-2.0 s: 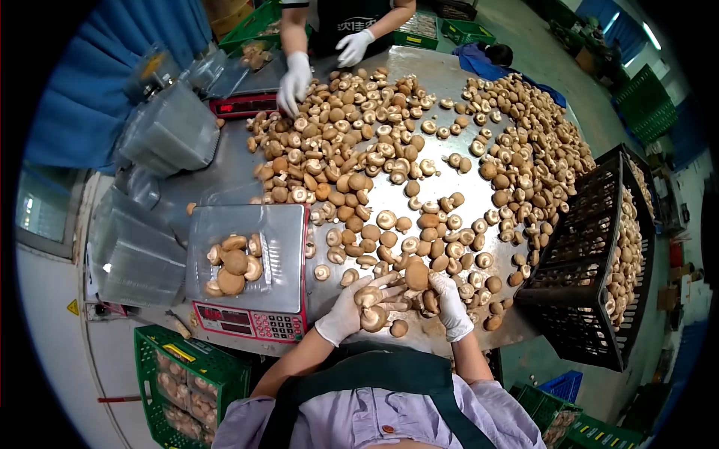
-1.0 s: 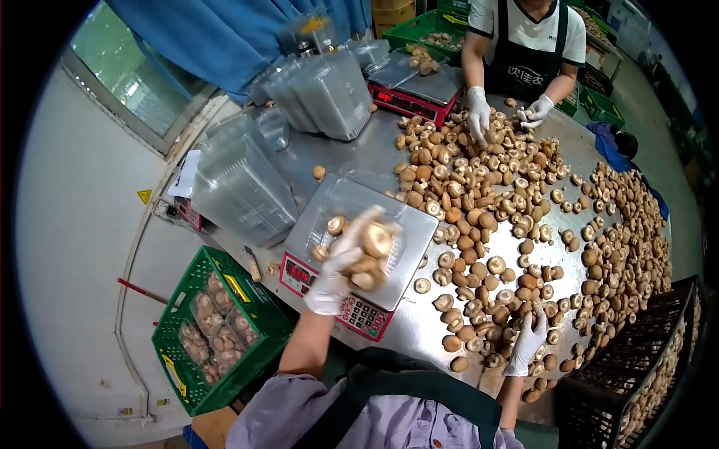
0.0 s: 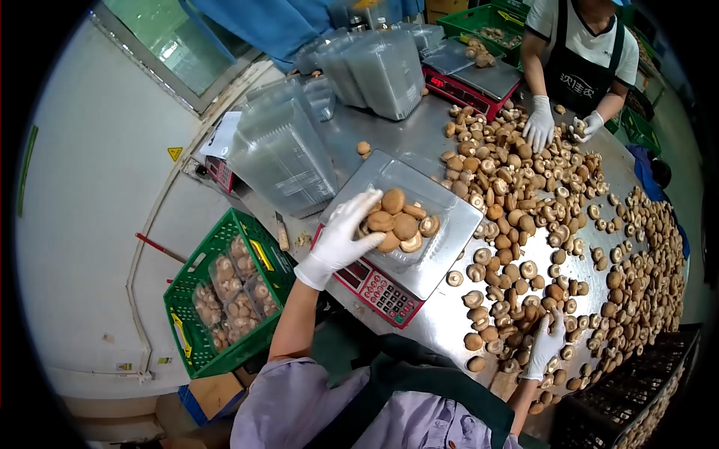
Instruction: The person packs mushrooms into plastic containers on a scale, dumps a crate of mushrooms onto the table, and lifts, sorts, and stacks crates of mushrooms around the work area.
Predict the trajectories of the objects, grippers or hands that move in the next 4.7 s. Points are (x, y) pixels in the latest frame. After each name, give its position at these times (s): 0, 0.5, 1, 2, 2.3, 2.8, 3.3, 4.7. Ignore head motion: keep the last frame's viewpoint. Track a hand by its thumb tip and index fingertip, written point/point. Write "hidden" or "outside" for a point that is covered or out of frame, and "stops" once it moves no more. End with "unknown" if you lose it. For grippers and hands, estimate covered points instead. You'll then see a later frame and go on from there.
clear plastic clamshell container full of mushrooms: (395, 221) (397, 219) (402, 224) (409, 231) (411, 234) (409, 228) stops
handful of brown mushrooms: (395, 220) (401, 222) (409, 230) (415, 236) (416, 237) (411, 229) (401, 230) (401, 230)
brown mushroom: hidden hidden hidden (510, 199) (514, 218) (463, 254) (435, 283) hidden
left hand: (383, 236)/(379, 195) (415, 267)/(426, 242) (413, 234)/(407, 195) (418, 238)/(403, 198) (416, 237)/(402, 200) (421, 241)/(412, 214) (429, 276)/(431, 263) (338, 184)/(345, 175)
right hand: (546, 318)/(554, 310) (544, 316)/(552, 309) (534, 254)/(543, 240) (503, 207)/(512, 184) (520, 228)/(526, 207) (467, 267)/(482, 226) (431, 297)/(442, 266) (477, 235)/(483, 225)

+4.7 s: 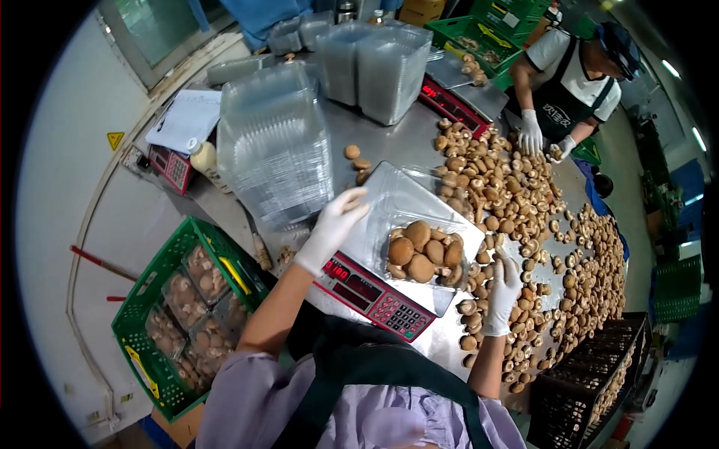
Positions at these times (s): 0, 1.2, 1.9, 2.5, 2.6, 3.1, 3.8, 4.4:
clear plastic clamshell container full of mushrooms: (425, 250) (425, 250) (400, 308) (311, 303) (279, 298) (173, 366) hidden hidden
handful of brown mushrooms: (419, 251) (423, 250) (402, 302) (309, 302) (279, 299) (173, 365) hidden hidden
left hand: (366, 206)/(366, 193) (386, 270)/(384, 265) (372, 275)/(372, 261) (273, 328)/(272, 295) (242, 332)/(250, 305) (156, 364)/(168, 364) (207, 201)/(203, 171) (238, 145)/(238, 143)
right hand: (499, 261)/(500, 251) (459, 287)/(456, 280) (454, 300)/(462, 300) (340, 319)/(335, 307) (317, 336)/(311, 324) (313, 328)/(312, 322) (345, 332)/(346, 328) (405, 354)/(405, 351)

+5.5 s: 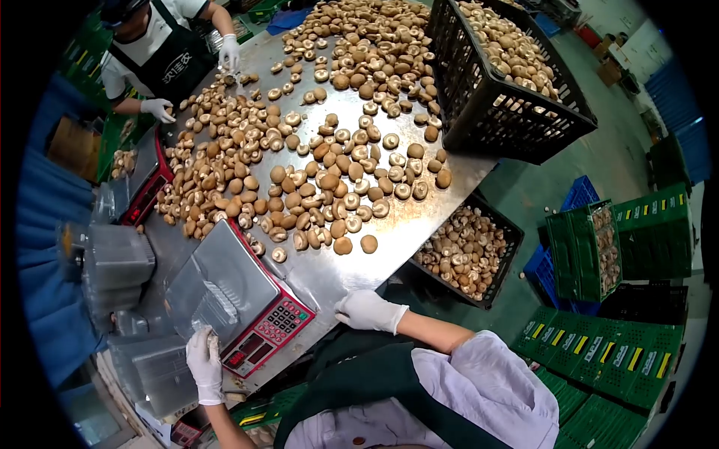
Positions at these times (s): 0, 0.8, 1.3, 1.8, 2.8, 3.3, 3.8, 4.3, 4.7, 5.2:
pile of loose mushrooms: (348, 185) (352, 184) (350, 186) (346, 186) (401, 229) (427, 243) (459, 245) stops
round brown mushroom: hidden hidden hidden hidden hidden hidden (427, 231) (427, 231) (459, 185) (479, 155)
left hand: (215, 340)/(212, 330) (314, 226)/(280, 227) (300, 186)/(280, 183) (279, 153)/(278, 149) (396, 185)/(383, 169) (461, 199)/(455, 188) (380, 216)/(374, 193) (399, 261)/(377, 222) (449, 232)/(449, 190) (467, 230)/(482, 212)
right hand: (340, 316)/(346, 314) (442, 171)/(448, 157) (384, 118)/(379, 110) (317, 106)/(305, 113) (387, 163)/(373, 165) (455, 185)/(444, 183) (512, 207)/(503, 202) (484, 264)/(478, 261) (478, 265)/(476, 264) (462, 246)/(470, 242)

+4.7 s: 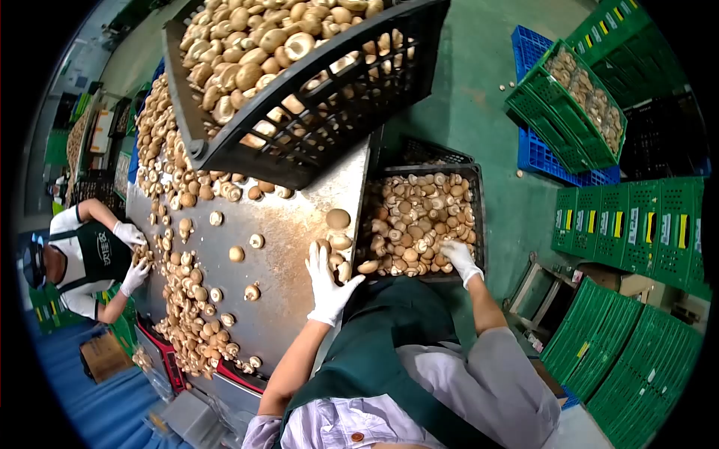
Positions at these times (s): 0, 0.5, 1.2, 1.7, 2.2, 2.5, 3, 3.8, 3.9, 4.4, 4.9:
small handful of brown mushrooms: hidden (427, 224) (396, 280) (394, 301) (386, 308) (380, 310) (376, 311) (380, 305) stops
round brown mushroom: (337, 219) (339, 159) stops
left hand: (359, 279)/(323, 246) (377, 262)/(377, 238) (388, 259)/(405, 263) (392, 288)/(400, 290) (386, 302)/(390, 295) (381, 305)/(384, 297) (375, 304)/(380, 300) (381, 303)/(387, 296) stops
right hand: (439, 248)/(439, 244) (413, 235)/(419, 224) (401, 290)/(405, 263) (407, 258)/(423, 245) (371, 269)/(369, 250) (398, 258)/(395, 247) (428, 228)/(430, 220) (442, 234)/(444, 218) (448, 226)/(450, 212) (369, 229)/(365, 212) (395, 264)/(390, 257)

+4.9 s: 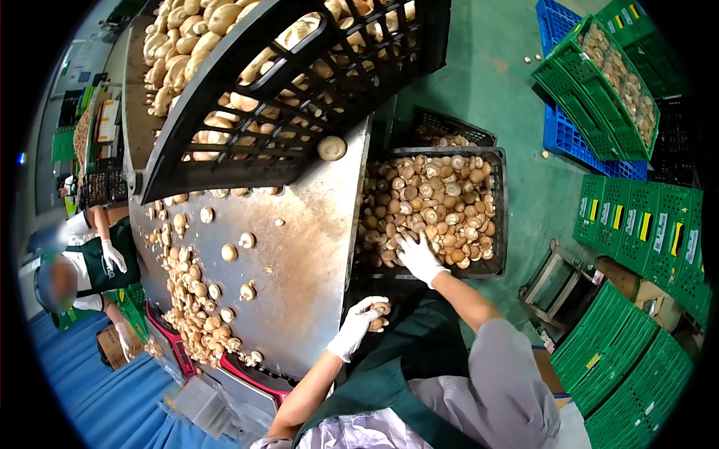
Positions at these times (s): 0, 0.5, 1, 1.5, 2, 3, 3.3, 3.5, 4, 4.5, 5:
large black plastic crate: (281, 84) (281, 84) (281, 84) (281, 84) (281, 84) (281, 84) (281, 84) (281, 84) (214, 29) (218, 59) (146, 158)
small handful of brown mushrooms: (379, 315) (371, 322) (321, 334) (267, 346) (248, 430) (259, 421) stops
round brown mushroom: (331, 148) (331, 148) (333, 149) (253, 337) hidden hidden hidden hidden hidden hidden hidden
left hand: (380, 310)/(386, 302) (369, 313)/(377, 307) (300, 328)/(322, 319) (247, 349)/(251, 336) (238, 437)/(240, 428) (158, 348)/(136, 335) (106, 173)/(73, 147) (139, 155)/(152, 155) (141, 215)/(147, 201) (177, 292)/(160, 276) (167, 322)/(165, 316)
right hand: (404, 259)/(399, 249) (462, 213)/(464, 193) (322, 161)/(325, 145) (253, 346)/(243, 326) (259, 359)/(253, 351) (464, 95)/(452, 101) (478, 65)/(456, 77) (472, 54)/(444, 60) (443, 70)/(419, 62) (440, 130)/(426, 117) (424, 103)/(414, 88)

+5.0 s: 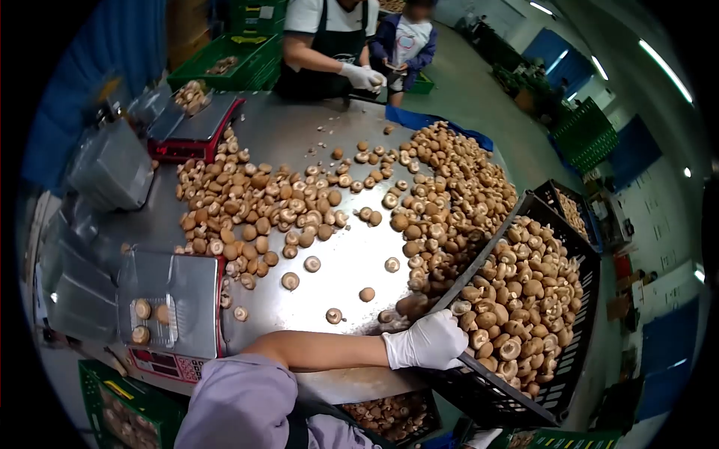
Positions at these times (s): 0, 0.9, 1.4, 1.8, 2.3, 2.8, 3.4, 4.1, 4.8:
large black plastic crate: (511, 314) (497, 285) (498, 283) (495, 283) (496, 258) (397, 211) (388, 178) (405, 185) (413, 185)
left hand: (461, 363)/(450, 348) (365, 332)/(364, 323) (364, 331)/(359, 323) (362, 331)/(355, 326) (357, 316)/(355, 317) (342, 292)/(358, 300) (321, 253)/(360, 244) (364, 275)/(388, 272) (356, 283)/(382, 279)
right hand: (511, 410)/(506, 400) (548, 392)/(549, 379) (549, 411)/(542, 393) (541, 413)/(532, 393) (565, 367)/(582, 359) (253, 122)/(273, 114) (274, 53)/(294, 46) (302, 77)/(331, 74) (306, 128)/(334, 119)

